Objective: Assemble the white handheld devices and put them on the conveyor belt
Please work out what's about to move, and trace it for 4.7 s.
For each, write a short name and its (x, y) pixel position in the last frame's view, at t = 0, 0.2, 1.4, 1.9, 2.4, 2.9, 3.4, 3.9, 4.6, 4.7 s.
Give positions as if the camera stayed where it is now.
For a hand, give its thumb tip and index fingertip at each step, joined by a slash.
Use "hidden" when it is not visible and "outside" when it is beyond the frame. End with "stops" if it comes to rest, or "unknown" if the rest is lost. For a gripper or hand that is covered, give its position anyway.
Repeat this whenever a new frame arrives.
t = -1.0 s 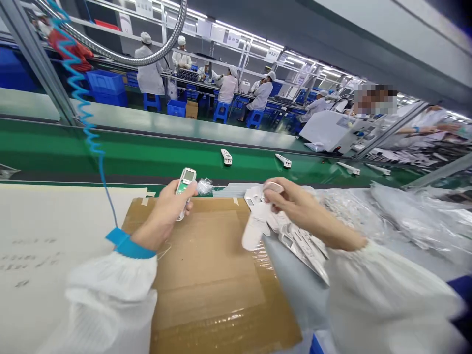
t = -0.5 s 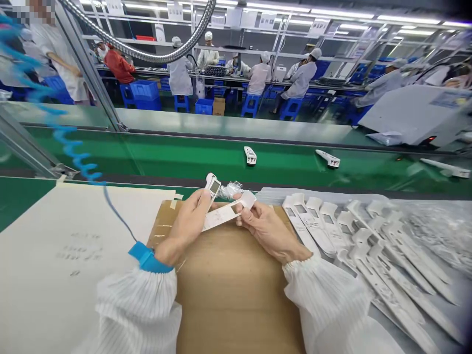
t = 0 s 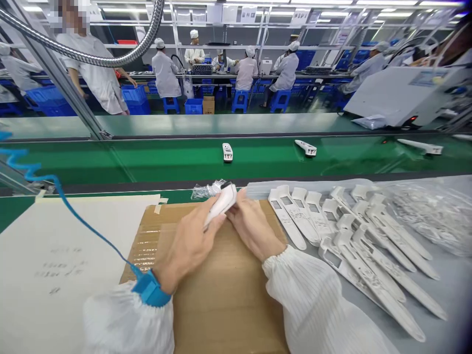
white device body with circuit board: (220, 205) (244, 221) (204, 202) (136, 152) (41, 159) stops
white device body with circuit board: (227, 151) (227, 151) (227, 151) (227, 151) (194, 152) (201, 194) (208, 203) (171, 184) (198, 189) (200, 189)
white plastic front cover: (223, 206) (244, 224) (204, 202) (136, 152) (41, 159) stops
white plastic front cover: (286, 220) (286, 220) (286, 220) (286, 220) (286, 220) (286, 220) (286, 220) (286, 220) (231, 206) (218, 211)
left hand: (225, 218)/(223, 200) (241, 240)/(228, 230) (200, 204)/(202, 199) (176, 158)/(169, 157) (191, 156)/(181, 146) (209, 209)/(210, 207) (203, 209)/(208, 215) (173, 187)/(180, 188) (186, 192)/(195, 190) (191, 197)/(197, 189)
right hand: (240, 186)/(224, 193) (254, 184)/(244, 206) (229, 195)/(227, 195) (220, 204)/(220, 201) (222, 204)/(221, 203) (221, 202)/(219, 199) (224, 198)/(224, 204) (227, 187)/(221, 188) (239, 180)/(242, 187) (225, 191)/(227, 196)

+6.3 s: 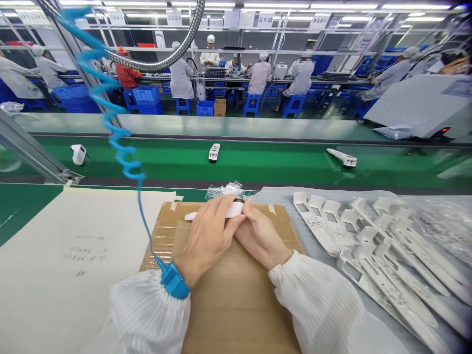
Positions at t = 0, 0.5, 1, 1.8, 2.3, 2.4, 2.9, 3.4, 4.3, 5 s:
white device body with circuit board: (220, 211) (168, 155) (96, 160) stops
white device body with circuit board: (214, 152) (214, 152) (214, 169) (213, 202) (197, 196) (199, 194) (203, 202) (213, 193) (247, 219) (217, 212)
white plastic front cover: (220, 213) (168, 155) (96, 160) stops
white plastic front cover: (313, 224) (313, 224) (313, 224) (313, 224) (313, 224) (313, 224) (315, 227) (229, 201) (247, 222) (217, 214)
left hand: (239, 215)/(237, 198) (170, 161)/(167, 155) unknown
right hand: (245, 196)/(232, 199) (248, 193)/(240, 196) (246, 194)/(239, 197) (237, 204)/(232, 201) (233, 201)/(227, 206) (233, 192)/(230, 196) (304, 199)/(301, 197) (238, 191)/(238, 192) (258, 189)/(248, 203) (234, 195)/(224, 200)

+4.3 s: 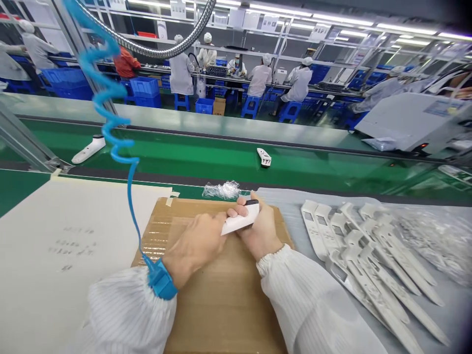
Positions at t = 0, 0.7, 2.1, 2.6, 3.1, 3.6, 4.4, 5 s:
white device body with circuit board: (240, 217) (208, 207) (84, 147) stops
white device body with circuit board: (263, 156) (263, 156) (238, 150) (204, 184) (211, 201) (182, 203) (199, 194) (218, 199)
white plastic front cover: (240, 220) (209, 210) (84, 147) stops
white plastic front cover: (313, 230) (313, 230) (313, 230) (313, 230) (313, 230) (313, 230) (271, 199) (222, 203)
left hand: (225, 228)/(226, 222) (231, 211)/(229, 195) (239, 157)/(233, 157) (216, 175)/(208, 162) (212, 215)/(220, 202) (196, 195)/(197, 191) (202, 188)/(209, 190) (220, 209)/(224, 193)
right hand: (254, 188)/(244, 201) (232, 192)/(221, 196) (241, 193)/(238, 191) (235, 195)/(234, 194) (219, 199)/(216, 205) (242, 185)/(243, 187) (276, 177)/(279, 179) (231, 198)/(222, 194)

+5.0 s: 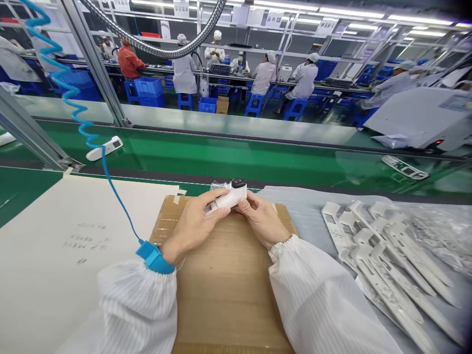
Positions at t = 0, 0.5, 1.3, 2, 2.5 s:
white device body with circuit board: (227, 197) (236, 207) (245, 204) (179, 149) (173, 150)
white plastic front cover: (231, 201) (237, 209) (245, 206) (179, 149) (173, 150)
left hand: (228, 208)/(231, 191) (240, 220)/(225, 213) (230, 214)/(232, 210) (181, 160)/(180, 155) (188, 183)/(182, 180)
right hand: (239, 196)/(230, 193) (254, 180)/(242, 194) (258, 185)/(254, 191) (248, 189)/(249, 190) (251, 207)/(250, 208)

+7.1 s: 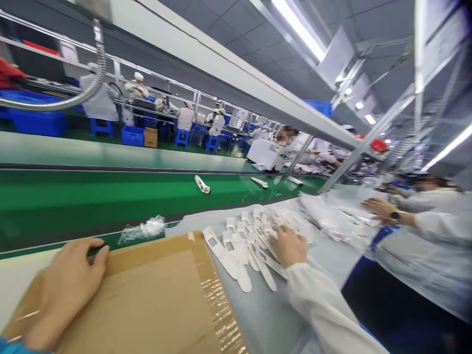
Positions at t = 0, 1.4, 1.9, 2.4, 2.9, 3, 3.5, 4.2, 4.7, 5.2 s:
white device body with circuit board: (202, 184) (202, 184) (172, 189) (144, 250) (103, 240) (96, 238) (98, 240) (103, 235) (131, 245) (131, 243)
white plastic front cover: (220, 252) (220, 252) (220, 252) (220, 252) (220, 252) (220, 252) (212, 250) (139, 245) (143, 241) (132, 245)
left hand: (98, 248)/(96, 248) (105, 254)/(109, 242) (108, 250)/(107, 241) (143, 256)/(151, 257) (106, 247)/(115, 245) (101, 243)/(110, 247) (111, 239)/(119, 246) (114, 240)/(114, 230) (137, 253)/(142, 241) (142, 251)/(143, 240)
right hand: (272, 234)/(270, 233) (188, 197)/(189, 190) (181, 185)/(179, 184) (162, 222)/(158, 222) (154, 237)/(150, 244) (153, 228)/(150, 233) (209, 232)/(205, 231) (156, 234)/(159, 229) (158, 237)/(154, 229) (147, 244)/(140, 240)

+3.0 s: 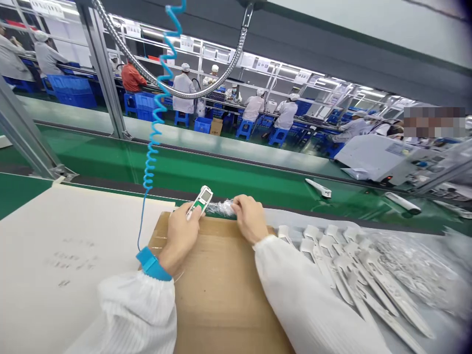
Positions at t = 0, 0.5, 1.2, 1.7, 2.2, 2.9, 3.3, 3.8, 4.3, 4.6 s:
white device body with circuit board: (200, 202) (204, 204) (212, 201) (233, 217) (237, 215) (244, 227) (231, 229) (195, 170) (184, 171) (184, 171)
white plastic front cover: (285, 236) (291, 252) (236, 219) (245, 218) (240, 218) (246, 228) (232, 230) (195, 170) (184, 171) (184, 171)
left hand: (199, 207)/(202, 212) (209, 206)/(210, 214) (212, 207)/(209, 200) (226, 225)/(228, 216) (231, 225)/(230, 216) (240, 235)/(233, 215) (245, 232)/(242, 217) (193, 174)/(192, 167) (196, 196)/(191, 188) (202, 212)/(203, 199)
right hand: (233, 208)/(230, 212) (285, 231)/(280, 229) (242, 215)/(240, 211) (246, 218)/(238, 210) (238, 221)/(228, 215) (253, 210)/(239, 215) (245, 215)/(231, 217) (242, 213)/(237, 213) (239, 217)/(238, 216) (240, 219)/(238, 218)

